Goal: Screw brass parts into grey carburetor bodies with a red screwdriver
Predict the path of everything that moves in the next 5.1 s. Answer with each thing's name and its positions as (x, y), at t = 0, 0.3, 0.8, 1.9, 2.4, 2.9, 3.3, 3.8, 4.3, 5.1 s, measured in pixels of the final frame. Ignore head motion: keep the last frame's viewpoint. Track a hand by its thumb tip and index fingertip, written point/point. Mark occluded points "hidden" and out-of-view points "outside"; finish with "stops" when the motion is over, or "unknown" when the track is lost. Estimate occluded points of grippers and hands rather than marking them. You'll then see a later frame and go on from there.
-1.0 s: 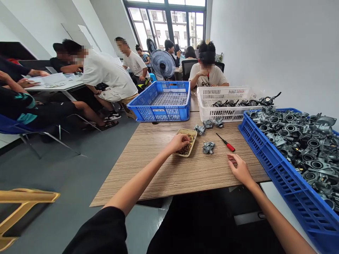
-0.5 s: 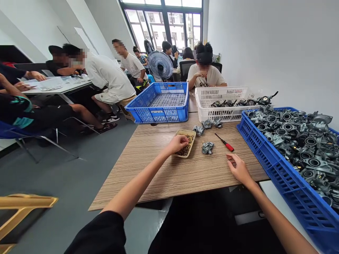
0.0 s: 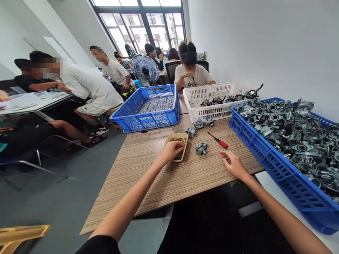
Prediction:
red-handled screwdriver: (219, 141) (219, 141) (219, 141) (218, 141) (229, 132) (223, 139) (222, 139) (220, 141) stops
small brass part: hidden (193, 141) (205, 144) (206, 145) (207, 145) (206, 145) hidden hidden hidden hidden
left hand: (183, 147)/(184, 148) (192, 141)/(194, 141) (204, 144)/(206, 146) stops
right hand: (224, 158)/(219, 154) (224, 159)/(219, 154) (223, 159)/(218, 154) (220, 144)/(221, 142) (233, 134)/(231, 131) (232, 139)/(225, 138) (231, 140)/(223, 139) (230, 140)/(221, 141) (232, 143)/(219, 141) (227, 144)/(224, 145)

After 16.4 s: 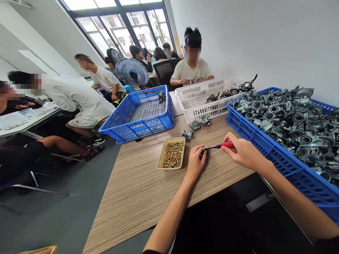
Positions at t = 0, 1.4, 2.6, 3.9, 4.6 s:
left hand: (205, 151)/(208, 149) (204, 151)/(205, 148) (203, 151)/(205, 148) (203, 150)/(203, 147) (201, 150)/(201, 145)

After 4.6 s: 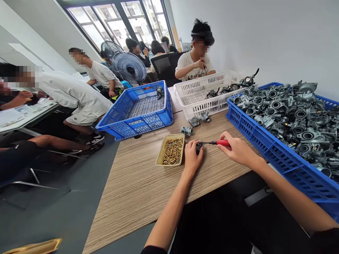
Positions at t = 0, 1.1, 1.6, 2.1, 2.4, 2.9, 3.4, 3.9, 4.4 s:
right hand: (219, 145)/(221, 142) (218, 146)/(220, 144) (218, 147)/(220, 144) (219, 149)/(219, 144) (218, 147)/(219, 144) (217, 147)/(220, 144) (215, 149)/(217, 146) (215, 148)/(219, 146) (222, 139)/(226, 139)

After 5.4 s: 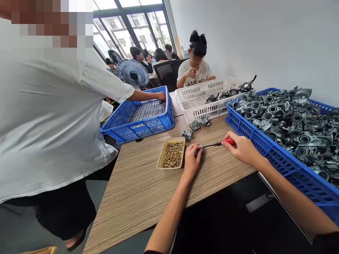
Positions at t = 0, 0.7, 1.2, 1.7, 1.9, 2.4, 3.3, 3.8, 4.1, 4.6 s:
right hand: (222, 143)/(226, 144) (221, 144)/(224, 145) (222, 147)/(222, 143) (222, 148)/(222, 145) (222, 149)/(221, 146) (220, 148)/(222, 147) stops

